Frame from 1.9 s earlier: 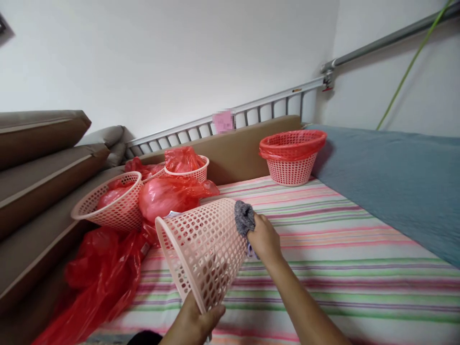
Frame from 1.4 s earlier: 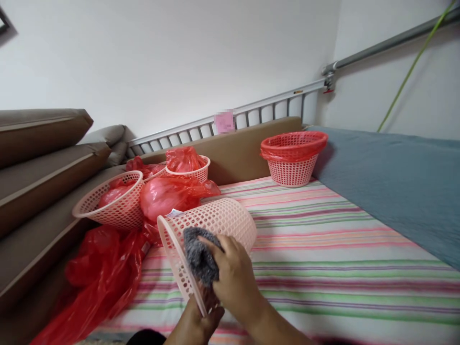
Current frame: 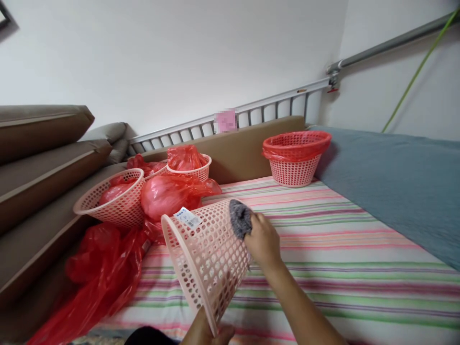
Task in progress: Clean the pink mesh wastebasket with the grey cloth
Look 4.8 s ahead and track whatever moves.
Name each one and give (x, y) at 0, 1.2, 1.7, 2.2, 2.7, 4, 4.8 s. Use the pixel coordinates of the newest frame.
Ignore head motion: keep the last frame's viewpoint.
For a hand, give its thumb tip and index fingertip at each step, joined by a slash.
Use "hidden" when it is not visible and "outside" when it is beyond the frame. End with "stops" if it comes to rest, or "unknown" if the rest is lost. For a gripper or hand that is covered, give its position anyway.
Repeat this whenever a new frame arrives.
pink mesh wastebasket: (207, 257) (207, 242) (210, 257) (202, 251) (207, 257) (208, 257) (208, 249)
grey cloth: (240, 218) (203, 253) (257, 215) (222, 234) (222, 232) (225, 229) (238, 223)
white label sticker: (187, 218) (184, 218) (196, 233) (184, 225) (197, 236) (208, 217) hidden
left hand: (234, 327)/(230, 279) (232, 309)/(226, 264) (227, 337)/(228, 293) (226, 304)/(220, 257) (235, 329)/(232, 277) (237, 328)/(237, 279) (226, 287)/(211, 245)
right hand: (252, 230)/(245, 213) (220, 263)/(203, 234) (263, 220)/(261, 214) (234, 245)/(223, 224) (237, 243)/(225, 222) (239, 240)/(228, 219) (249, 231)/(241, 216)

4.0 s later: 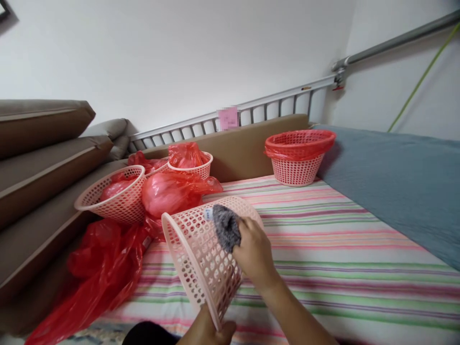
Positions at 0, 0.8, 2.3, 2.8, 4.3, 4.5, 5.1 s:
pink mesh wastebasket: (209, 254) (209, 247) (204, 250) (203, 249) (210, 245) (211, 247) (207, 237)
grey cloth: (226, 227) (239, 221) (242, 220) (224, 228) (251, 214) (260, 213) (195, 262)
white label sticker: (209, 215) hidden hidden hidden hidden hidden (183, 229)
left hand: (237, 326)/(237, 277) (227, 285)/(212, 243) (235, 316)/(226, 266) (228, 313)/(221, 266) (232, 310)/(225, 262) (235, 315)/(230, 268) (223, 296)/(222, 265)
right hand: (240, 238)/(229, 217) (250, 229)/(243, 214) (250, 229)/(246, 216) (238, 239)/(228, 220) (257, 222)/(255, 213) (264, 218)/(263, 212) (211, 279)/(194, 243)

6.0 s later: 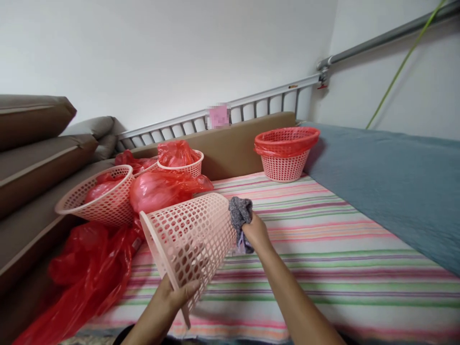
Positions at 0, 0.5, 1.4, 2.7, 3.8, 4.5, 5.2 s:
pink mesh wastebasket: (190, 244) (192, 246) (195, 249) (194, 249) (184, 244) (191, 254) (188, 246)
grey cloth: (241, 216) (183, 259) (246, 213) (247, 213) (229, 223) (223, 219) (194, 250)
right hand: (241, 221)/(239, 213) (197, 274)/(181, 239) (248, 217)/(247, 212) (247, 216)/(246, 211) (223, 223)/(220, 219) (232, 229)/(227, 215) (213, 266)/(198, 235)

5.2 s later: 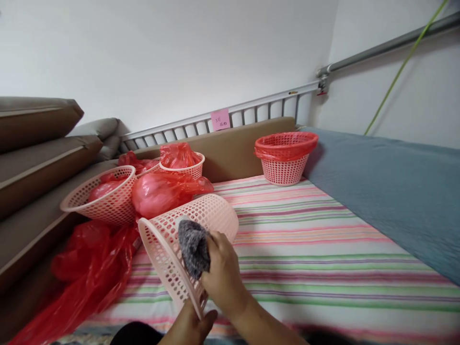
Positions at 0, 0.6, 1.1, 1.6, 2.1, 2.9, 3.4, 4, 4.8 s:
pink mesh wastebasket: (188, 244) (183, 243) (179, 243) stops
grey cloth: (194, 247) (228, 220) (220, 239) (225, 231) (229, 225) (227, 230) stops
white label sticker: hidden hidden (197, 222) (194, 226) (185, 242) (86, 307) (96, 293) (110, 295) (110, 295)
left hand: (218, 308)/(219, 273) (192, 265)/(172, 239) (190, 226)/(191, 203) (186, 233)/(190, 236) (180, 241)/(180, 238) (95, 312)/(92, 314) (98, 297)/(99, 302) (118, 288)/(122, 291) (133, 270)/(131, 256)
right hand: (212, 263)/(198, 233) (222, 222)/(222, 213) (215, 241)/(211, 221) unknown

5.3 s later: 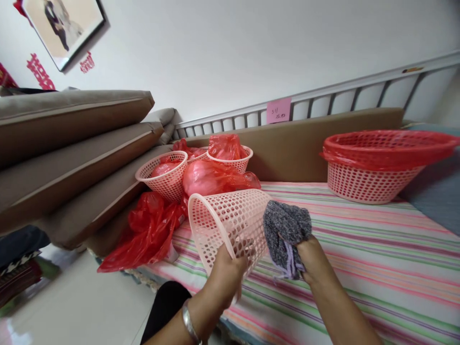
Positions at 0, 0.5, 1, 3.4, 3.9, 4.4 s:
pink mesh wastebasket: (229, 233) (245, 250) hidden (246, 238) stops
grey cloth: (286, 233) (260, 237) (286, 224) (294, 221) (291, 220) (288, 219)
left hand: (253, 257)/(252, 234) (279, 319)/(279, 271) unknown
right hand: (279, 225)/(278, 217) (280, 252)/(266, 229) (298, 239)/(292, 225) (292, 225)/(294, 222) unknown

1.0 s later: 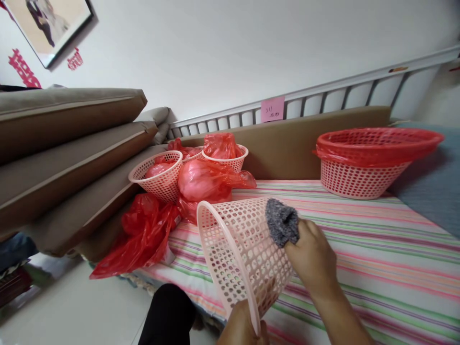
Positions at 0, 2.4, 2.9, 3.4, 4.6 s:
pink mesh wastebasket: hidden (243, 238) (243, 238) (243, 238) (256, 250)
grey cloth: (282, 222) (290, 219) (287, 219) (284, 218) (314, 220)
right hand: (294, 238)/(288, 224) (288, 224)/(290, 221) unknown

